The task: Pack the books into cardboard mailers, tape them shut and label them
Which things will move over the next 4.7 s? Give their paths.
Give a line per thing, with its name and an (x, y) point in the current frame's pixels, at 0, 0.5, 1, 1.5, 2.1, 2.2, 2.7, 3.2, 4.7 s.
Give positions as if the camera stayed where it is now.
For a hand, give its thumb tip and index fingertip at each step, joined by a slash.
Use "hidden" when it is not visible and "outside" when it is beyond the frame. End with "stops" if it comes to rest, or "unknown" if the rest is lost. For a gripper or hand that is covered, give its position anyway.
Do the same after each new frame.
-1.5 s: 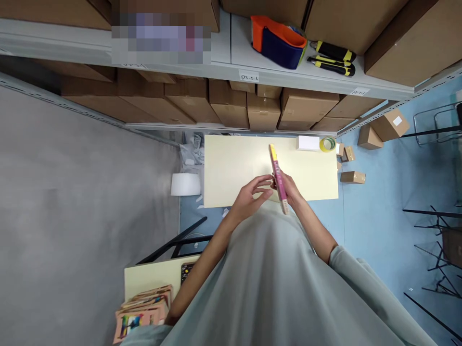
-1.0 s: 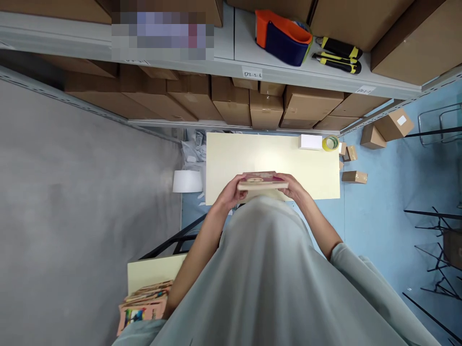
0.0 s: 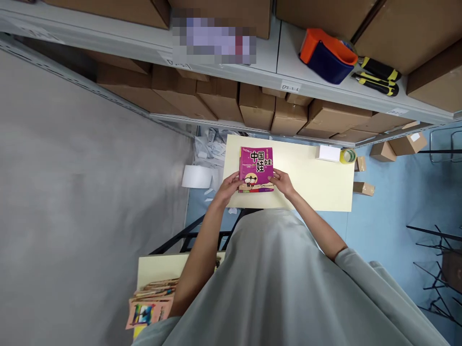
magenta children's book: (256, 170) (240, 157) stops
translucent white wrapping sheet: (235, 192) (235, 192) (235, 192) (241, 191) (238, 198) (236, 200) (252, 193) (302, 193) (293, 181)
left hand: (247, 181)/(246, 172) (229, 165)/(227, 160) (228, 169)/(227, 162) unknown
right hand: (265, 177)/(265, 169) (248, 164)/(252, 157) (252, 167)/(252, 162) (268, 188)/(270, 187) (261, 203)/(261, 203) (260, 205)/(261, 205) (284, 196)/(279, 192) (336, 196)/(335, 188) (310, 191)/(309, 183)

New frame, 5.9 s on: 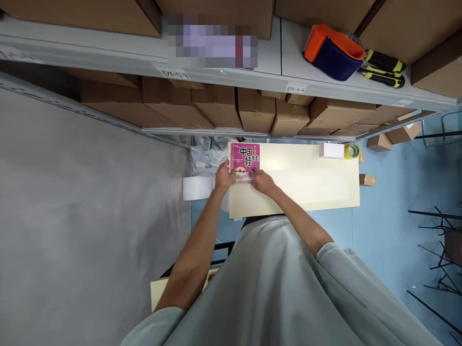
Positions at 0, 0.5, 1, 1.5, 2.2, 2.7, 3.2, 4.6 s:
magenta children's book: (245, 162) (251, 158) (303, 162) (327, 184) (330, 184) (330, 183) (338, 184) (315, 183)
translucent white wrapping sheet: (290, 183) (290, 183) (290, 183) (290, 183) (290, 183) (310, 182) (316, 184) (308, 184)
left hand: (234, 170)/(232, 162) (241, 160)/(241, 157) (293, 165)/(291, 162) (326, 184)/(317, 182) (322, 184)/(319, 182) (325, 190)/(323, 184) (335, 195)/(328, 187) (306, 185)/(304, 188)
right hand: (254, 182)/(250, 175) (252, 189)/(250, 182) (307, 173)/(317, 161) (338, 187)/(332, 187) (339, 189)/(338, 187) (338, 186)/(339, 186) (345, 183)/(346, 187) (326, 183)/(327, 182)

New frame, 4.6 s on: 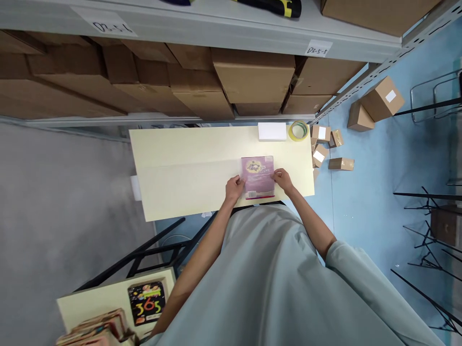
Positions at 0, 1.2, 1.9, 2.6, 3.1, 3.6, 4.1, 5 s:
magenta children's book: (258, 177) (228, 182) (224, 185) (179, 193) (187, 189) (177, 195) (223, 184) (247, 176)
translucent white wrapping sheet: (256, 177) (233, 180) (230, 183) (189, 190) (193, 188) (181, 194) (225, 184) (247, 176)
left hand: (246, 180)/(244, 184) (212, 184)/(218, 184) (211, 190)/(215, 185) (170, 198)/(177, 194) (168, 196)/(175, 192) (165, 194)/(170, 192) (210, 188)/(211, 185) (229, 183)/(202, 155)
right hand: (271, 175)/(274, 174) (217, 188)/(221, 179) (233, 184)/(239, 185) (177, 191)/(185, 196) (196, 186)/(203, 189) (174, 196)/(179, 196) (222, 185)/(226, 183) (257, 172)/(264, 164)

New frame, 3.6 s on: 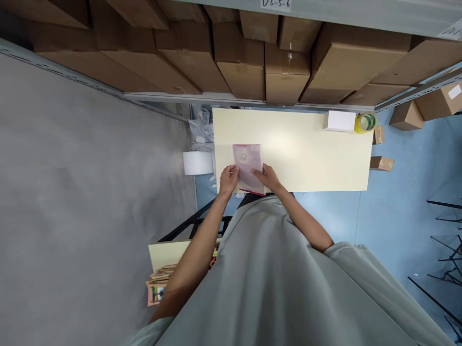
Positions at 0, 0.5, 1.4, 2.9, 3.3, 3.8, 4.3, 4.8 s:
magenta children's book: (249, 169) (296, 164) (309, 161) stops
translucent white wrapping sheet: (249, 169) (297, 164) (309, 161) stops
black and yellow utility knife: outside outside outside outside outside (352, 96) (296, 153) (294, 150)
left hand: (237, 167)/(238, 166) (281, 166)/(277, 164) (287, 165)/(266, 136) (276, 172)/(262, 137) (276, 171)/(261, 136) (280, 171)/(264, 137) (284, 166)/(269, 138) (282, 143)/(280, 145)
right hand: (251, 170)/(253, 170) (305, 163)/(301, 163) (318, 158)/(322, 151) (351, 85)/(354, 64) outside (347, 104)/(351, 89) (293, 156)/(296, 152) (291, 153)/(295, 150)

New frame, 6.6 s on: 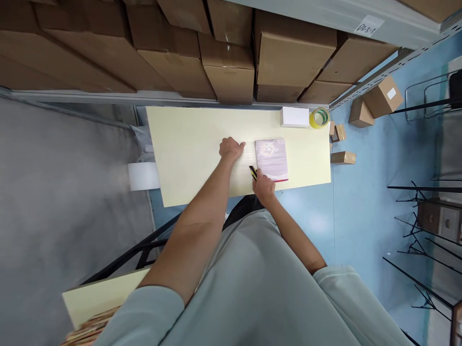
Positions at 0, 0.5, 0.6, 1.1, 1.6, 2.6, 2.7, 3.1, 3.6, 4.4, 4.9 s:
black and yellow utility knife: (254, 174) (257, 192) (258, 195) (289, 133) outside outside stops
right hand: (254, 180)/(258, 172) (259, 198)/(261, 191) (259, 201)/(261, 194) (289, 134)/(290, 125) outside (274, 163)/(283, 160) (273, 162)/(284, 159) (274, 164)/(282, 162) unknown

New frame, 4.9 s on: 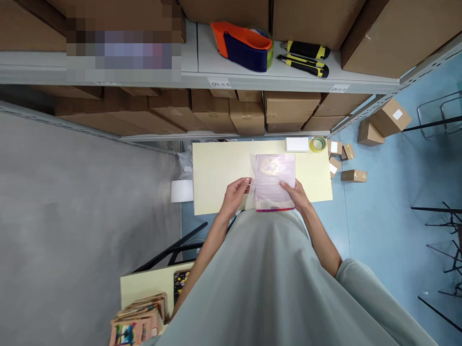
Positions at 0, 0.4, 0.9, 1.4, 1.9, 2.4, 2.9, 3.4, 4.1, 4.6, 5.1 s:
magenta children's book: (275, 182) (276, 183) (266, 182) (249, 189) (212, 192) (199, 194) (204, 185) (210, 174) (204, 161) (202, 162) (192, 163)
translucent white wrapping sheet: (274, 182) (276, 183) (264, 179) (249, 189) (212, 192) (199, 194) (204, 185) (210, 174) (204, 161) (202, 162) (192, 163)
left hand: (253, 180)/(253, 182) (266, 186)/(267, 183) (264, 194)/(263, 194) (239, 188)/(239, 182) (202, 193)/(210, 189) (193, 197)/(194, 193) (198, 192)/(202, 187) (201, 179)/(201, 174) (195, 170)/(197, 164) (195, 168)/(197, 165) (193, 213)/(195, 209)
right hand: (280, 181)/(279, 177) (281, 181)/(280, 176) (260, 190)/(261, 190) (257, 184)/(267, 186) (232, 189)/(241, 190) (215, 194)/(227, 189) (225, 184)/(233, 179) (225, 167)/(230, 167) (218, 158)/(220, 159) (218, 160)/(223, 157) (227, 193)/(234, 191)

